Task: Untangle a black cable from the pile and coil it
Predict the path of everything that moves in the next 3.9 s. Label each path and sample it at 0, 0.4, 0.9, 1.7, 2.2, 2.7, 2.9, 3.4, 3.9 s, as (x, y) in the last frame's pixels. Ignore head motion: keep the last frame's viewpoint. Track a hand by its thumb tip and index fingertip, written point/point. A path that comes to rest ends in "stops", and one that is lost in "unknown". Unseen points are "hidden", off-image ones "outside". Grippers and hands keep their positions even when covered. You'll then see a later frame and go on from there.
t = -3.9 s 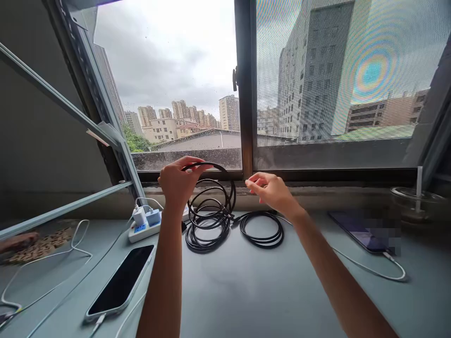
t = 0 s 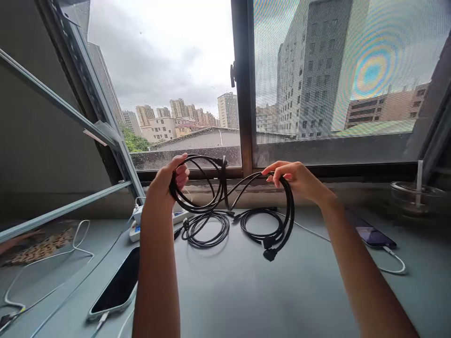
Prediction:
thick black HDMI cable: (243, 188) (247, 188) (252, 192) (280, 191) (264, 236) (274, 263) (274, 263) (276, 259) (303, 268)
thinner black cable: (206, 186) (212, 183) (211, 183) (224, 192) (211, 197) (230, 209) (231, 207) (238, 207) (240, 185)
left hand: (191, 156)/(180, 165) (208, 159)/(199, 158) (199, 153)/(193, 153) (210, 158)/(206, 159) (219, 161)/(220, 158) (245, 170)/(245, 167) (253, 173)/(249, 163) (252, 170)/(243, 161) (203, 160)/(200, 158)
right hand: (274, 182)/(277, 190) (263, 176)/(258, 176) (257, 177)/(253, 178) (277, 167)/(277, 166) (279, 226)/(249, 223) (235, 201)/(234, 206) (235, 194)/(234, 198) (242, 186)/(243, 198) (301, 142)/(287, 150)

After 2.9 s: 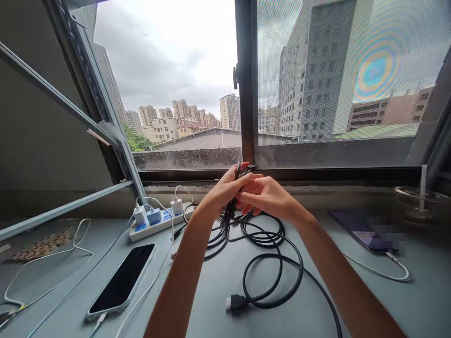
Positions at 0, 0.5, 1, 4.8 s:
thick black HDMI cable: (275, 268) (277, 263) (304, 273) (304, 273)
thinner black cable: (231, 208) (238, 209) (241, 186) (182, 193)
left hand: (255, 175)/(251, 165) (253, 172)/(244, 162) (204, 161)/(202, 159) (89, 138)/(133, 133)
right hand: (236, 196)/(235, 200) (243, 187)/(244, 200) (303, 144)/(289, 153) (309, 212)/(298, 206)

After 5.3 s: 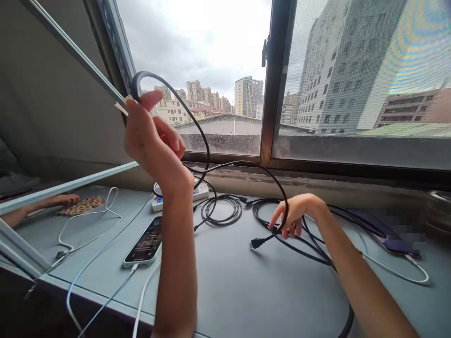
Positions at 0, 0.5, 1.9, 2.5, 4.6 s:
thick black HDMI cable: (317, 252) (316, 247) (297, 209) (299, 206) (337, 198)
thinner black cable: (204, 164) (202, 168) (252, 178) (222, 161) (193, 187)
left hand: (122, 102)/(168, 97) (123, 102)/(164, 101) (292, 176)/(294, 159) (249, 157)/(229, 146) (193, 170)/(185, 168)
right hand: (283, 236)/(273, 235) (283, 225)/(277, 224) (284, 171)/(280, 167) (293, 166)/(298, 166) (319, 157)/(326, 157)

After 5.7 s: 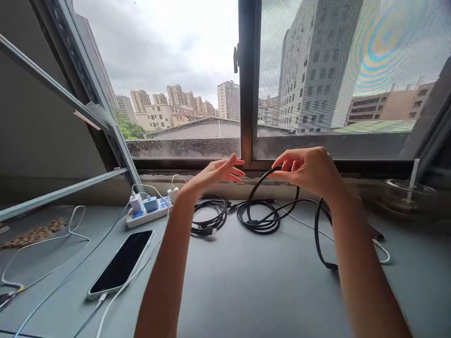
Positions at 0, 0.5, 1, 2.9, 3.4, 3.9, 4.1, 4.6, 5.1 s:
thick black HDMI cable: (296, 202) (286, 190) (266, 181) (269, 185) (260, 193) (290, 197) (294, 207) (292, 188) (287, 158)
left hand: (237, 158)/(244, 166) (249, 142)/(257, 156) (202, 121)/(225, 129) (237, 155)/(249, 164) (239, 157)/(256, 161) (269, 171)/(271, 162) (270, 174)/(272, 171) (270, 167)/(270, 171) (256, 151)/(246, 147)

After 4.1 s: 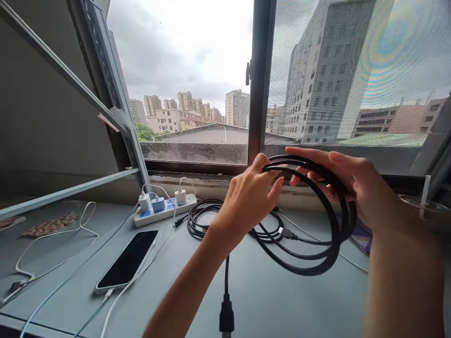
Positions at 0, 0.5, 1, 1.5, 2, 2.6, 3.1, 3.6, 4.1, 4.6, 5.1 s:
thick black HDMI cable: (303, 214) (302, 196) (298, 166) (271, 184) (286, 163) (272, 182) (300, 172) (291, 156) (271, 174) (269, 189) (262, 175)
left hand: (280, 181)/(282, 178) (280, 174)/(280, 178) (267, 158)/(256, 154) (245, 156)/(238, 173) (261, 157)/(255, 176) (248, 149)/(237, 175) (291, 194)/(287, 234) (276, 172)/(277, 181) (251, 158)/(254, 160) (276, 166)/(265, 179) (253, 147)/(228, 173)
right hand: (316, 159)/(288, 150) (297, 167)/(293, 146) (307, 156)/(323, 118) (278, 164)/(280, 151) (304, 147)/(309, 126) (284, 156)/(283, 140) (311, 155)/(314, 138) (312, 154)/(313, 137) (277, 160)/(281, 144) (271, 164)/(266, 161) (277, 164)/(274, 163)

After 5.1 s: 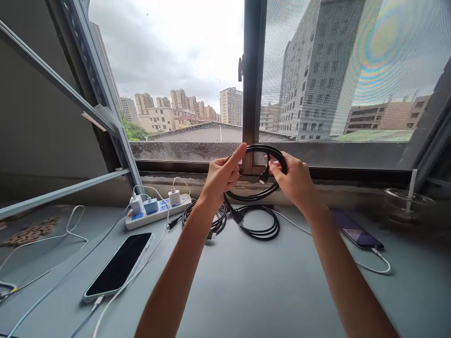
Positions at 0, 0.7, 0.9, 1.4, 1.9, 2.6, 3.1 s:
thick black HDMI cable: (255, 174) (255, 176) (260, 182) (267, 190) (263, 205) (263, 216) (261, 217)
left hand: (245, 145)/(220, 173) (236, 143)/(221, 173) (242, 146)/(226, 176) (252, 158)/(239, 179) (259, 193)/(252, 196) (244, 210)/(247, 202) (250, 211)/(256, 209)
right hand: (270, 162)/(267, 161) (262, 161)/(268, 173) (255, 176)/(260, 175) (263, 158)/(261, 156) (264, 181)/(263, 183) (263, 204)/(263, 200) (262, 200)/(262, 201)

